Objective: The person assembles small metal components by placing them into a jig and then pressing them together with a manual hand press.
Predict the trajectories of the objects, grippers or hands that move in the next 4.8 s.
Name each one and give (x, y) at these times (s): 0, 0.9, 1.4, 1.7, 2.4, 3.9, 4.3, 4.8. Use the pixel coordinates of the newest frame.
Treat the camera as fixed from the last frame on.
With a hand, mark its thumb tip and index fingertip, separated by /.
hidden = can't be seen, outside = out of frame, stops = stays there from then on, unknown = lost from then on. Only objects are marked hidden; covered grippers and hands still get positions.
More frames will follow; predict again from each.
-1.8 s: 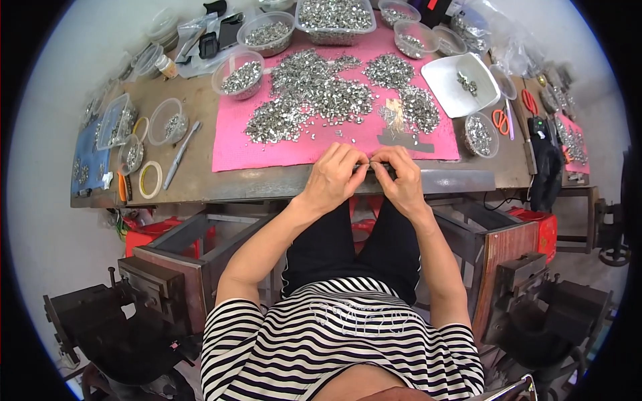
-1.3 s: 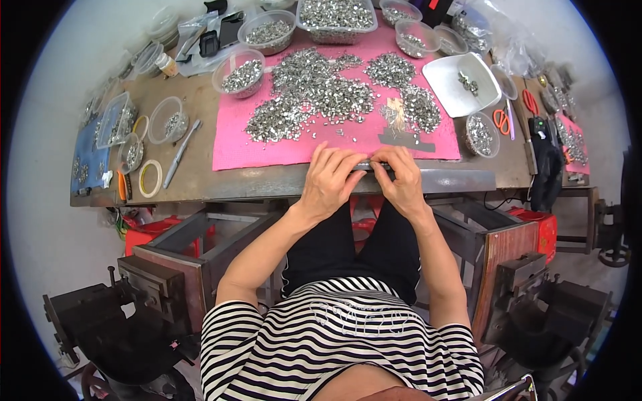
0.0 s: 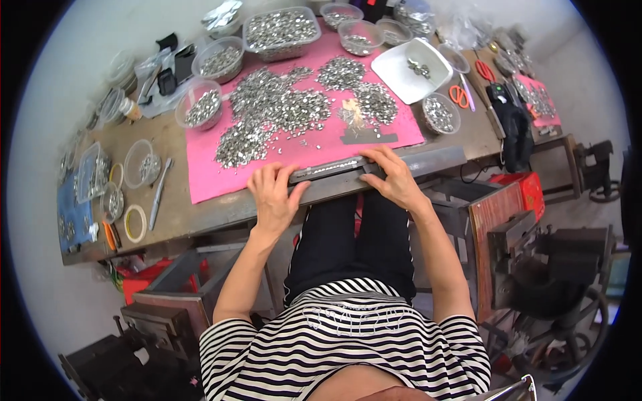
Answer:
dark steel jig: (333, 168) (513, 247) (505, 243) (512, 244) (514, 247) (515, 245) (518, 249) (513, 246)
silver link watch band: (334, 166) (515, 244) (506, 243) (513, 243) hidden hidden hidden hidden
large dark press handwheel with rag wrap: (564, 336) (564, 336) (564, 336) (552, 354) (560, 343) (560, 340) stops
left hand: (308, 184)/(297, 163) (511, 218)/(521, 216) (519, 233)/(520, 225) (494, 263)/(517, 232) (497, 269)/(522, 240) (502, 267)/(524, 236) (507, 256)/(525, 230) (512, 237)/(530, 225)
right hand: (365, 177)/(364, 151) (499, 264)/(511, 272) (519, 303)/(533, 311) (525, 359)/(523, 365) unknown

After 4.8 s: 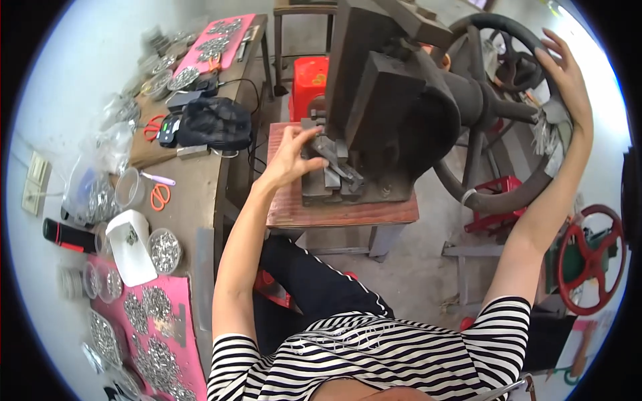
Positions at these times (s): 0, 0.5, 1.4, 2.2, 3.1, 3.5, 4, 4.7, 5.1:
dark steel jig: (338, 163) (293, 209) (199, 319) (201, 333) (207, 346) (202, 353) stops
silver link watch band: hidden (290, 209) (200, 319) hidden (203, 342) (199, 352) (200, 347) stops
large dark press handwheel with rag wrap: (495, 108) (473, 138) stops
left hand: (326, 163)/(321, 128) (284, 223)/(272, 211) (213, 329)/(197, 334) (201, 348)/(193, 349) (219, 390)/(222, 382) (211, 377)/(202, 377) (205, 361)/(201, 362) (195, 366)/(188, 358) (192, 364)/(190, 355)
right hand: (542, 52)/(545, 32) (377, 190)/(368, 160) (203, 297)/(192, 295) (210, 317)/(189, 310) (209, 323)/(192, 318) (206, 326)/(189, 323) (197, 329)/(193, 332) (194, 332)/(193, 331) (192, 332)/(193, 329)

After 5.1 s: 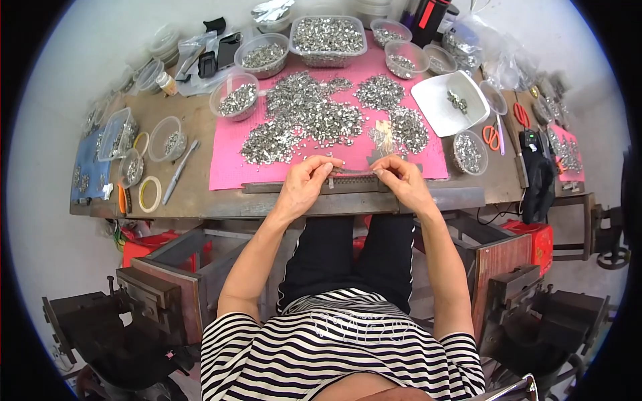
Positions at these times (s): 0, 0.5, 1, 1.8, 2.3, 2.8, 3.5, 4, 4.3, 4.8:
dark steel jig: (355, 185) (355, 185) (355, 185) (355, 185) (357, 183) (372, 180) (350, 185) (365, 183) (368, 186) (353, 193)
silver link watch band: (354, 171) (358, 180) (358, 179) (358, 179) hidden hidden (354, 182) (359, 178) (365, 182) (351, 191)
long flat steel wedge bar: (271, 187) (271, 187) (271, 187) (271, 187) (271, 187) (271, 187) (279, 188) (332, 187) (349, 188) (320, 190)
left hand: (330, 165)/(339, 161) (333, 179)/(338, 172) (337, 183)/(337, 172) (335, 181)/(335, 175) (342, 180)/(338, 173) (356, 178)/(349, 174) (276, 198)/(267, 177) (338, 208)/(340, 182) (348, 191)/(350, 168) (330, 199)/(324, 174)
right hand: (377, 171)/(375, 170) (383, 178)/(380, 174) (382, 177)/(380, 172) (379, 177)/(380, 173) (381, 175)/(381, 170) (395, 170)/(394, 166) (395, 173)/(396, 164) (398, 166)/(400, 158) (400, 181)/(403, 169) (382, 210)/(387, 184)

